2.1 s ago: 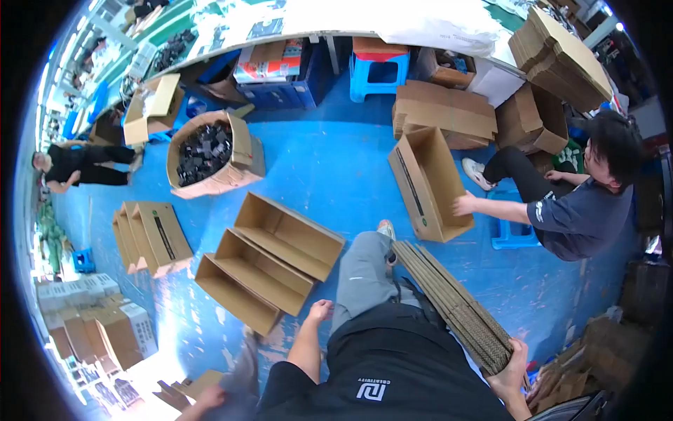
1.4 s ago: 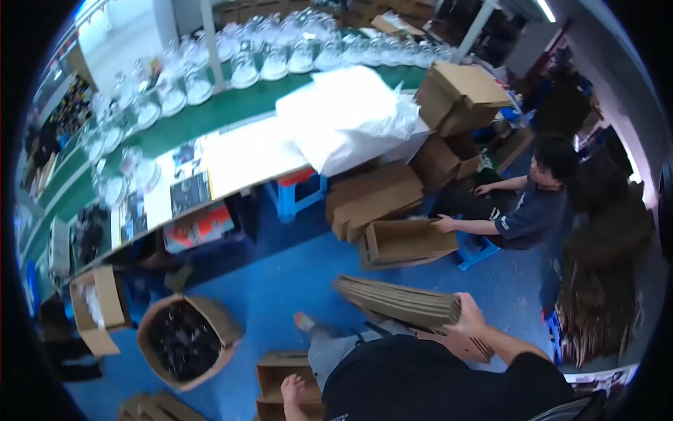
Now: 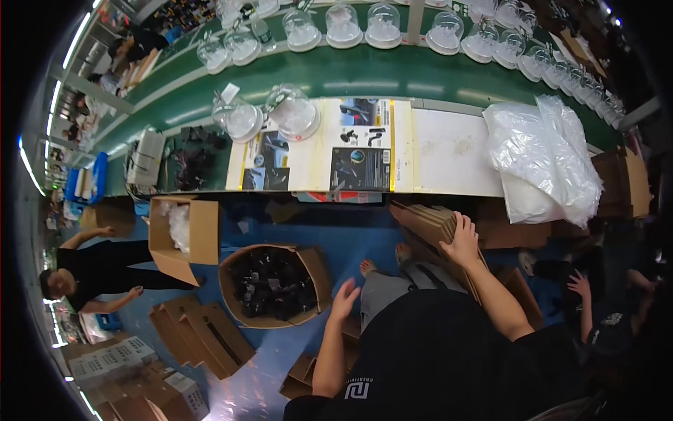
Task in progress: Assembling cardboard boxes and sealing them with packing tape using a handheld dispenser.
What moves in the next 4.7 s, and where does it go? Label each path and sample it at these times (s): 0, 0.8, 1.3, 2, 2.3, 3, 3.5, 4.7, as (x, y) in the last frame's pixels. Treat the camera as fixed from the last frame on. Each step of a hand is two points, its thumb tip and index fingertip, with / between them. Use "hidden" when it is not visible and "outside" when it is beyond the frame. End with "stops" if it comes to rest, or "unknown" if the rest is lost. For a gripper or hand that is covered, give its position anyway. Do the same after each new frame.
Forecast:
stack of flattened cardboard boxes: (433, 234) (465, 246) (458, 240) (449, 228) (454, 223) stops
brown cardboard box: hidden hidden hidden hidden (444, 243) (454, 255) (363, 277) (162, 254)
left hand: (359, 288)/(353, 278) (346, 323)/(344, 321) (359, 338)/(360, 337) (331, 349)/(333, 349) (335, 345)/(336, 344) (340, 346)/(341, 344) (307, 302)/(290, 272) (188, 293)/(186, 290)
right hand: (443, 243)/(458, 212) (424, 237)/(415, 219) (444, 252)/(458, 214) (465, 232)/(465, 198) (456, 249)/(457, 230) (452, 251)/(453, 244) (433, 281)/(435, 258) (361, 329)/(320, 298)

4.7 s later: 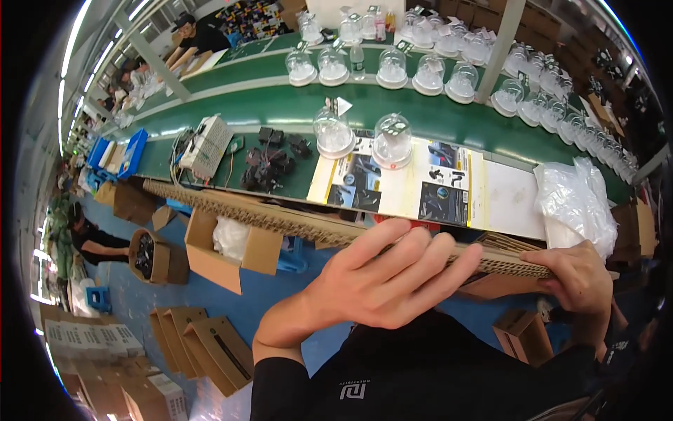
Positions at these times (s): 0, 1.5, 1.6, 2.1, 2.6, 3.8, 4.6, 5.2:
brown cardboard box: (342, 232) (369, 132) (370, 127) (344, 97) (465, 114) (433, 128) (422, 137) (453, 111)
left hand: (438, 263)/(468, 249) (427, 117)/(438, 98) (426, 115)/(438, 96) (293, 215)/(282, 215) (364, 121)/(357, 107) (380, 147)/(382, 135) (266, 121)/(270, 100) (278, 97)/(294, 94)
right hand: (540, 284)/(533, 258) (491, 106)/(493, 101) (482, 101)/(481, 96) (478, 83)/(496, 79) (549, 157)/(541, 148) (473, 123)/(484, 134) (391, 82)/(408, 87) (558, 139)/(566, 114)

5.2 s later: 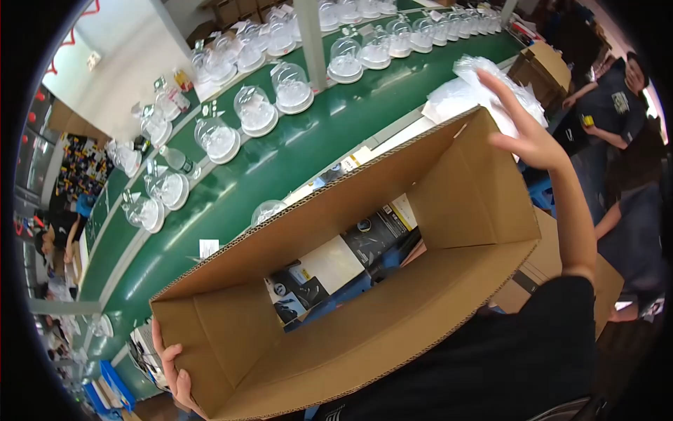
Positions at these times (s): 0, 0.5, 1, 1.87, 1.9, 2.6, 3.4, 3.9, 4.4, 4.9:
brown cardboard box: (347, 274) (328, 281) (282, 318) (391, 247) (397, 242) (425, 237) (471, 188) (476, 188) (472, 189) (465, 188)
left hand: (182, 373)/(182, 351) (215, 358)/(217, 350) (91, 394)/(85, 380) (297, 403)/(316, 363) (307, 401)/(321, 358) (351, 361)/(356, 335) (431, 314)/(421, 284) (433, 319)/(420, 280) (431, 345)/(422, 306) (397, 330)/(399, 294)
right hand: (486, 141)/(472, 84) (450, 207)/(439, 180) (473, 151)/(480, 125) (490, 117)/(482, 104) (501, 116)/(483, 101) (452, 160)/(415, 159) (470, 129)/(440, 122) stops

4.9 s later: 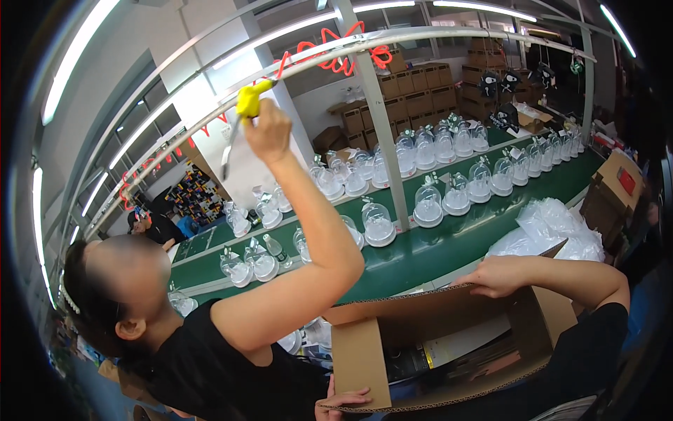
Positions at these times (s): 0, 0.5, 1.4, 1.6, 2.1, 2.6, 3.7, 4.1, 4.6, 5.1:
brown cardboard box: (444, 345) (441, 347) (443, 345) (442, 341) (445, 342) (444, 344) (444, 351) (444, 350) (445, 362) (459, 329)
left hand: (333, 412)/(363, 400) (332, 374)/(380, 365) (333, 393)/(361, 387) (332, 394)/(360, 389) (331, 399)/(357, 389) (329, 404)/(355, 389) (325, 407)/(355, 390) (327, 407)/(354, 390) (338, 391)/(359, 382) (368, 329)/(365, 306)
right hand: (476, 294)/(455, 285) (474, 296)/(453, 287) (478, 294)/(457, 285) (475, 292)/(455, 282) (478, 296)/(458, 285) (477, 297)/(458, 286) (478, 295)/(459, 284) (478, 296)/(459, 286) (493, 300)/(469, 291) (517, 257)/(498, 253)

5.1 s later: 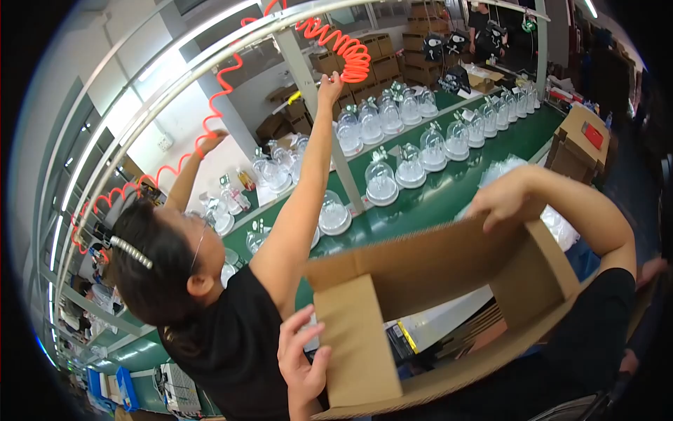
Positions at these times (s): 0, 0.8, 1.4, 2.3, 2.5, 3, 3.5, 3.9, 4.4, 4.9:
brown cardboard box: (436, 310) (402, 292) (391, 259) (390, 243) stops
yellow air blow gun: (297, 96) (297, 96) (297, 96) (297, 96) (297, 96) (297, 96) (336, 131) (356, 95) (335, 18) (312, 6)
red coiled air hose: (342, 47) (342, 47) (305, 48) outside outside (288, 10) (271, 4) (254, 10) (211, 2) (230, 51)
left hand: (331, 346)/(322, 324) (285, 81)/(294, 78) (313, 82)/(311, 83) (298, 78)/(313, 70) (303, 82)/(319, 75) (285, 35)/(255, 26) (280, 5)/outside (294, 56)/(287, 42) (286, 78)/(290, 71) outside
right hand: (487, 236)/(465, 233) (268, 4)/(275, 7) (295, 20)/(305, 21) outside (199, 14)/(196, 6) (226, 111)/(217, 98) (334, 138)/(332, 112) (356, 101)/(359, 99) (331, 21)/(340, 18) (309, 6)/outside

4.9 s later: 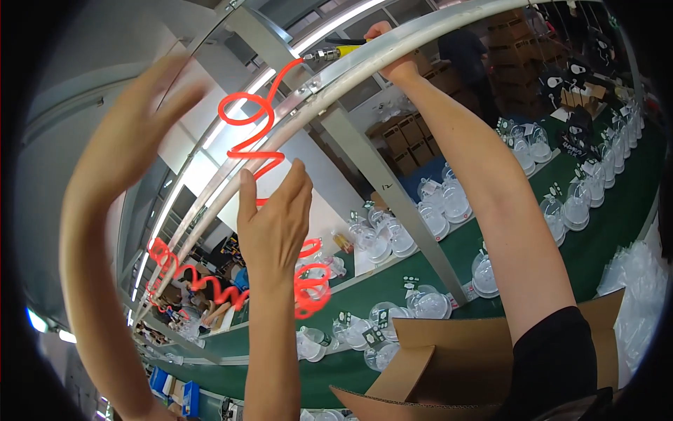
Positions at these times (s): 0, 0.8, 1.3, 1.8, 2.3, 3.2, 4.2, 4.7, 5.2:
brown cardboard box: (468, 370) (468, 370) (490, 385) outside outside outside hidden hidden outside
yellow air blow gun: (349, 49) (176, 93) (107, 247) hidden hidden hidden hidden hidden hidden
red coiled air hose: (252, 147) (247, 334) (190, 386) outside stops
clear dome with white base: (383, 354) (383, 354) (383, 354) (383, 354) (383, 354) (462, 337) outside outside outside
left hand: (153, 113)/(147, 79) (167, 132)/(158, 125) (95, 280)/(87, 261) unknown
right hand: (349, 45)/(353, 33) (413, 102)/(419, 79) (508, 354)/(493, 308) outside (461, 351)/(468, 335) (465, 311)/(463, 297) outside unknown

